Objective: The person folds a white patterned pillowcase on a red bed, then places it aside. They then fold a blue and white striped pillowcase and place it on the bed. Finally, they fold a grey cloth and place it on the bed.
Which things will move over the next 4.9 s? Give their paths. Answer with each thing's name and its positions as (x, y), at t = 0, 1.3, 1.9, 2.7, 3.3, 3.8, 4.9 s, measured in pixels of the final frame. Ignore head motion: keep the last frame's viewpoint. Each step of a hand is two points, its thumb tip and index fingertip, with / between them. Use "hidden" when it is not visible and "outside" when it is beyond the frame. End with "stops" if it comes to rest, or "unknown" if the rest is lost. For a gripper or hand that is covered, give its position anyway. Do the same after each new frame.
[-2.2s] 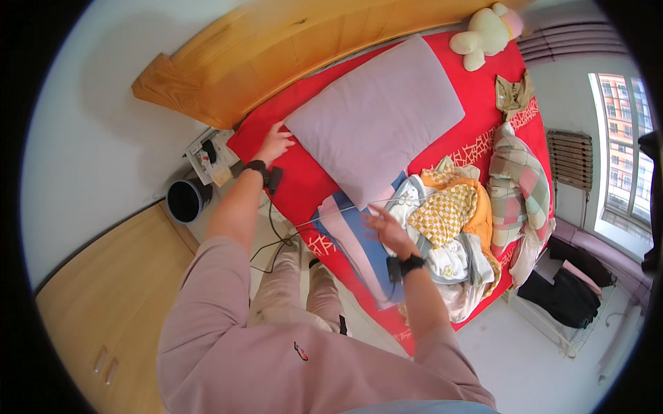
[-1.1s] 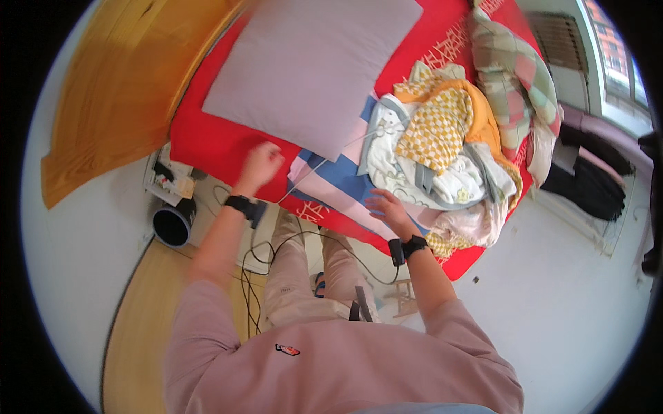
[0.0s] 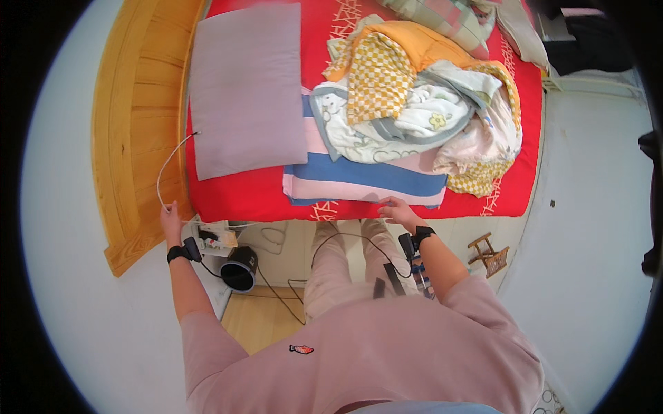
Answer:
white bear-patterned pillowcase: (485, 140) (506, 144) (547, 192) (609, 217) (578, 195) (583, 173) (551, 100)
left hand: (175, 200)/(173, 206) (389, 209)/(375, 198) (521, 213)/(528, 201) (635, 224)/(642, 224) (574, 195)/(576, 186) (581, 153)/(589, 148) (520, 163)/(514, 158)
right hand: (381, 210)/(380, 204) (503, 163)/(499, 157) (555, 225)/(557, 212) (609, 218)/(615, 211) (587, 210)/(590, 208) (593, 181)/(593, 177) (561, 11)/(556, 10)

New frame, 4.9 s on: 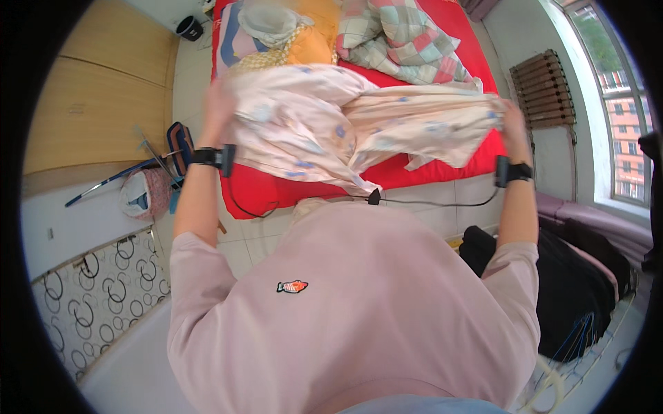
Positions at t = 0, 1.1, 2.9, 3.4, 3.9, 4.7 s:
white bear-patterned pillowcase: (342, 124) (372, 135) outside outside (311, 60) (353, 167)
left hand: (224, 95)/(224, 78) (189, 150)/(189, 156) unknown
right hand: (500, 106)/(494, 102) (559, 138)/(556, 134) unknown

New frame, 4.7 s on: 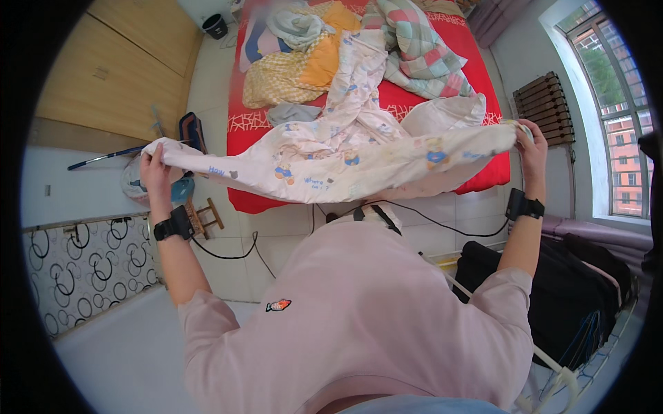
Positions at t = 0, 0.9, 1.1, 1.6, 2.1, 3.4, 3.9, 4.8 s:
white bear-patterned pillowcase: (342, 155) (376, 114) (382, 117) (358, 83) (365, 94) (392, 40) (376, 52) (332, 81)
left hand: (157, 146)/(157, 142) (367, 80)/(356, 68) (362, 83)/(353, 76) (233, 69)/(226, 71) (363, 61)/(367, 50) (430, 59)/(428, 61) (418, 81)/(419, 79) (357, 81)/(364, 78)
right hand: (519, 131)/(518, 122) (450, 146)/(439, 136) (454, 149)/(446, 141) (447, 126)/(444, 118) (441, 133)/(441, 127) (431, 74)/(439, 72) (424, 78)/(427, 73) (439, 59)/(432, 54)

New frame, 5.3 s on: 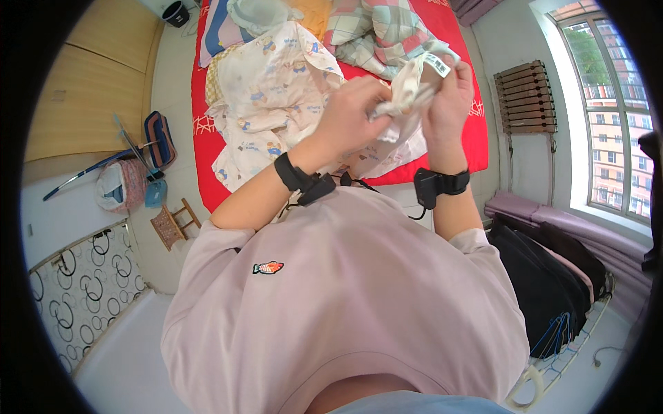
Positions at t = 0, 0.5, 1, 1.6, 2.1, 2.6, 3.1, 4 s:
white bear-patterned pillowcase: (295, 103) (338, 77) (367, 64) (357, 54) (309, 101) (268, 131) (241, 147) (279, 90)
left hand: (389, 118)/(387, 97) (404, 92)/(404, 86) (417, 98)/(410, 87) (399, 85)/(404, 71) (191, 89)/(174, 73) (100, 200)/(88, 192) (104, 229)/(97, 221) (147, 183)/(145, 176)
right hand: (452, 63)/(446, 62) (434, 119)/(429, 99) (434, 96)/(426, 95) (405, 109)/(396, 87) (375, 137)/(374, 155) (373, 179)/(376, 173) (369, 155)/(366, 154) (474, 123)/(475, 123)

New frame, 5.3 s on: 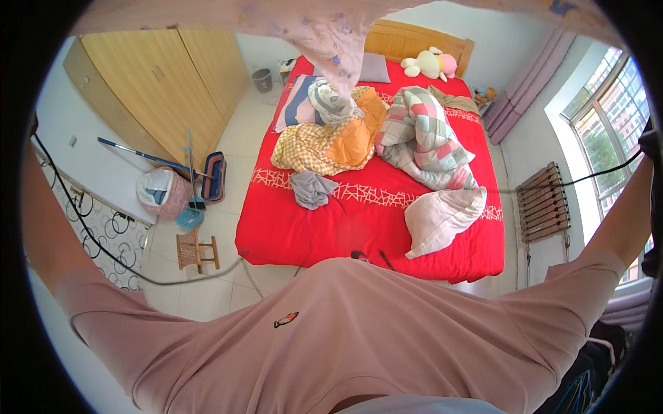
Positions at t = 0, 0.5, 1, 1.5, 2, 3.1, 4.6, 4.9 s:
white bear-patterned pillowcase: (334, 31) (271, 138) (295, 244) (325, 181) (340, 171) (345, 182) (335, 177) (332, 179)
right hand: (623, 99)/(618, 94) (645, 206)/(638, 198) (525, 274)/(524, 273) (495, 226)/(492, 220) (463, 211)/(461, 210) (443, 251)/(441, 252) (383, 173)/(379, 164) (379, 176)/(377, 176)

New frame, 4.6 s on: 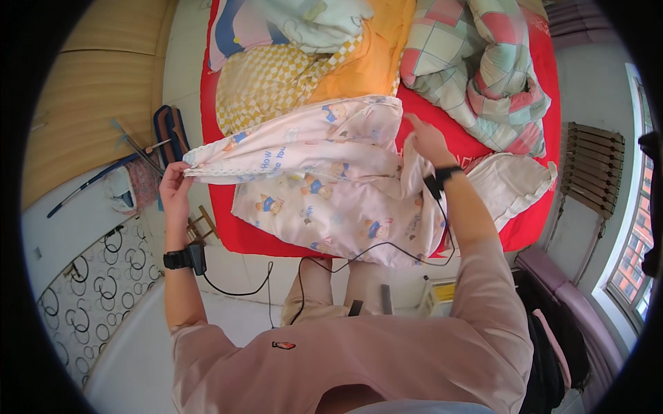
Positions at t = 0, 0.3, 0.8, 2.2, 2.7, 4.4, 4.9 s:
white bear-patterned pillowcase: (331, 181) (326, 186) (355, 322) (312, 293) (258, 345) (153, 230) (120, 228)
left hand: (190, 174)/(187, 165) (185, 202)/(183, 196) (78, 270)/(74, 272) (164, 397)/(161, 404) unknown
right hand: (417, 136)/(409, 116) (406, 128)/(403, 124) (605, 182)/(609, 171) (426, 236)/(421, 223) (352, 190)/(340, 165) (294, 264)/(321, 221) (218, 262)/(216, 238)

